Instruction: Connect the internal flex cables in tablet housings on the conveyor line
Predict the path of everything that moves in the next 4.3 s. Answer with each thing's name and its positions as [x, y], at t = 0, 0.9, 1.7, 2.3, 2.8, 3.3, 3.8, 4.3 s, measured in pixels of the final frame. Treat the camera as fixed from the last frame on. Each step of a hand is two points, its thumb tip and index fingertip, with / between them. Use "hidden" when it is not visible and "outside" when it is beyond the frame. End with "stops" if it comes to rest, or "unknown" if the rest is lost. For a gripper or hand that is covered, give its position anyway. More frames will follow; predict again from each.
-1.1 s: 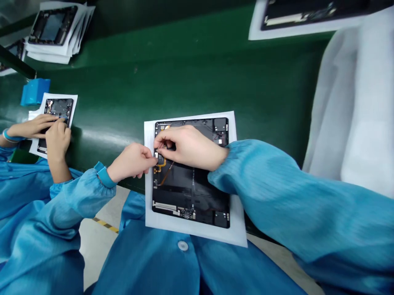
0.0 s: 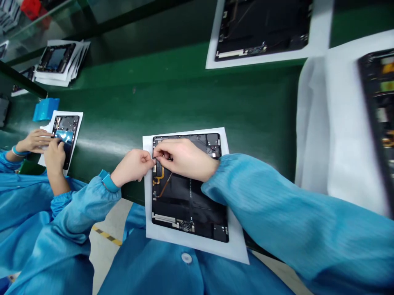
black tablet housing on white foam sheet: [187, 185] [187, 185] [186, 189] [114, 146] [62, 138] stops
black tablet housing on white foam sheet: [265, 25] [265, 25] [265, 25] [193, 29] [182, 35] [196, 133] [204, 189] [201, 183]
left hand: [154, 162]/[148, 169] [157, 152]/[157, 160] [152, 214]/[148, 227] [95, 172]/[98, 182] [140, 179]/[140, 170] [141, 152]/[158, 156] [158, 187]/[154, 181] [174, 149]/[167, 148]
right hand: [161, 156]/[155, 160] [176, 155]/[176, 163] [184, 134]/[174, 134] [222, 45]/[250, 29] [202, 47]/[205, 48] [235, 146]/[238, 155] [245, 219]/[237, 203] [239, 219]/[233, 194]

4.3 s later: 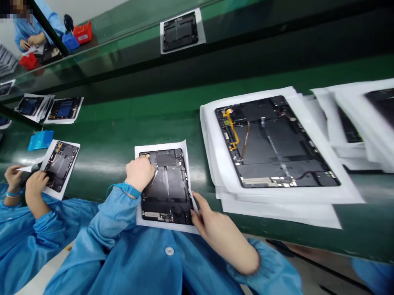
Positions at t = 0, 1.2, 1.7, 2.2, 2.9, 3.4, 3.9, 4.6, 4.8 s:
left hand: [147, 165]/[144, 165] [145, 167]/[142, 170] [146, 165]/[144, 168] [148, 164]/[146, 168] [141, 170]/[141, 172] [150, 168]/[146, 170] [147, 165]/[146, 169] [148, 183]/[147, 186] [147, 184]/[145, 186]
right hand: [194, 210]/[190, 194] [169, 180]/[167, 175] [170, 181]/[168, 177] [170, 182]/[168, 176] [170, 178]/[167, 172] [161, 170]/[158, 169] [162, 171]/[158, 170] [158, 171]/[154, 169] [156, 169]/[152, 167]

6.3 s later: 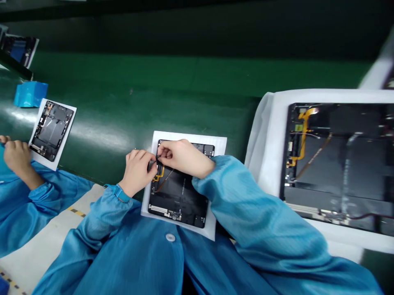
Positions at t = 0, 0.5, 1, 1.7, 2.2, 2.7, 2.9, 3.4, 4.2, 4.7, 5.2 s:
left hand: [153, 164]/[154, 164] [156, 162]/[154, 161] [156, 160]/[154, 161] [166, 157]/[163, 159] [169, 160]/[172, 165] [167, 153]/[167, 157] [166, 153]/[167, 157] [166, 154]/[167, 156] [173, 156]/[169, 160] [148, 165]/[148, 163] [149, 182]/[149, 173]
right hand: [164, 158]/[159, 158] [165, 156]/[158, 157] [165, 158]/[162, 160] [176, 168]/[170, 165] [177, 170]/[171, 167] [178, 167]/[171, 162] [179, 166]/[172, 162] [178, 165]/[172, 161] [181, 169]/[175, 162] [182, 173]/[176, 170] [161, 182]/[158, 184]

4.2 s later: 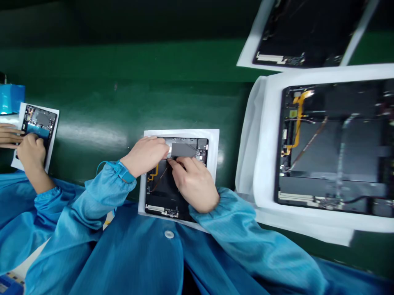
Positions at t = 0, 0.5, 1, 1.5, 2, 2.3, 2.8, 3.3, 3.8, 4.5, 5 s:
left hand: [165, 155]/[161, 158] [140, 166]/[141, 164] [143, 184]/[143, 175] [149, 183]/[145, 188] [149, 182]/[146, 187] [147, 182]/[146, 187] [147, 174]/[145, 179] [146, 173]/[145, 177] [148, 168]/[144, 172] [148, 160]/[147, 164] [154, 155]/[154, 160]
right hand: [174, 168]/[168, 160] [175, 172]/[169, 169] [155, 182]/[153, 185] [154, 177]/[149, 180] [153, 176]/[149, 180] [155, 172]/[149, 176] [154, 166]/[149, 170] [154, 158]/[149, 161] [154, 157]/[150, 157] [160, 160]/[154, 160] [167, 160]/[161, 161]

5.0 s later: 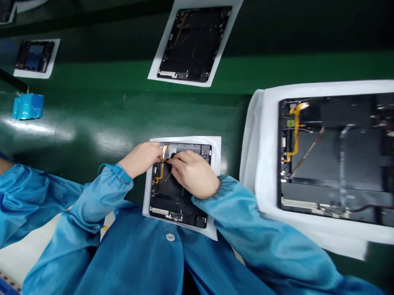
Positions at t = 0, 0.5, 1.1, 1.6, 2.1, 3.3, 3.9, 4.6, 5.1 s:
black tablet housing on white foam sheet: [180, 184] [180, 184] [181, 186] [134, 168] [94, 150] [100, 140] stops
black tablet housing on white foam sheet: [194, 45] [194, 45] [194, 45] [166, 56] [150, 62] [185, 177] stops
left hand: [159, 159]/[160, 164] [164, 159]/[164, 163] [152, 187]/[151, 190] [108, 167]/[110, 170] [93, 150]/[88, 146] [145, 168]/[144, 168] [149, 167]/[155, 159] [156, 159]/[154, 159] [156, 158]/[155, 159]
right hand: [172, 164]/[167, 165] [173, 164]/[170, 168] [188, 133]/[181, 133] unknown

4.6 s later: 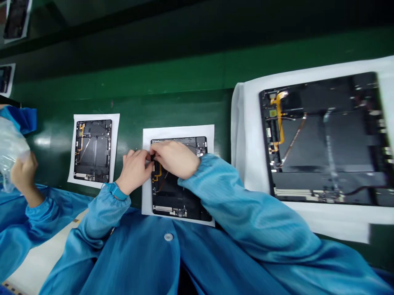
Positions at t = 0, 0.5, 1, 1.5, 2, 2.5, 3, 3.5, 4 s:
left hand: [150, 163]/[149, 162] [150, 161]/[150, 162] [154, 158]/[154, 159] [157, 155]/[156, 158] [166, 157]/[164, 158] [168, 155]/[165, 157] [149, 173]/[149, 174] [152, 181]/[151, 187] [154, 182]/[151, 189]
right hand: [158, 155]/[152, 156] [158, 156]/[155, 160] [170, 162]/[167, 163] [173, 160]/[170, 161] [175, 161]/[171, 161] [175, 161]/[171, 162] [156, 179]/[154, 175] [160, 178]/[155, 179] [158, 177]/[155, 179]

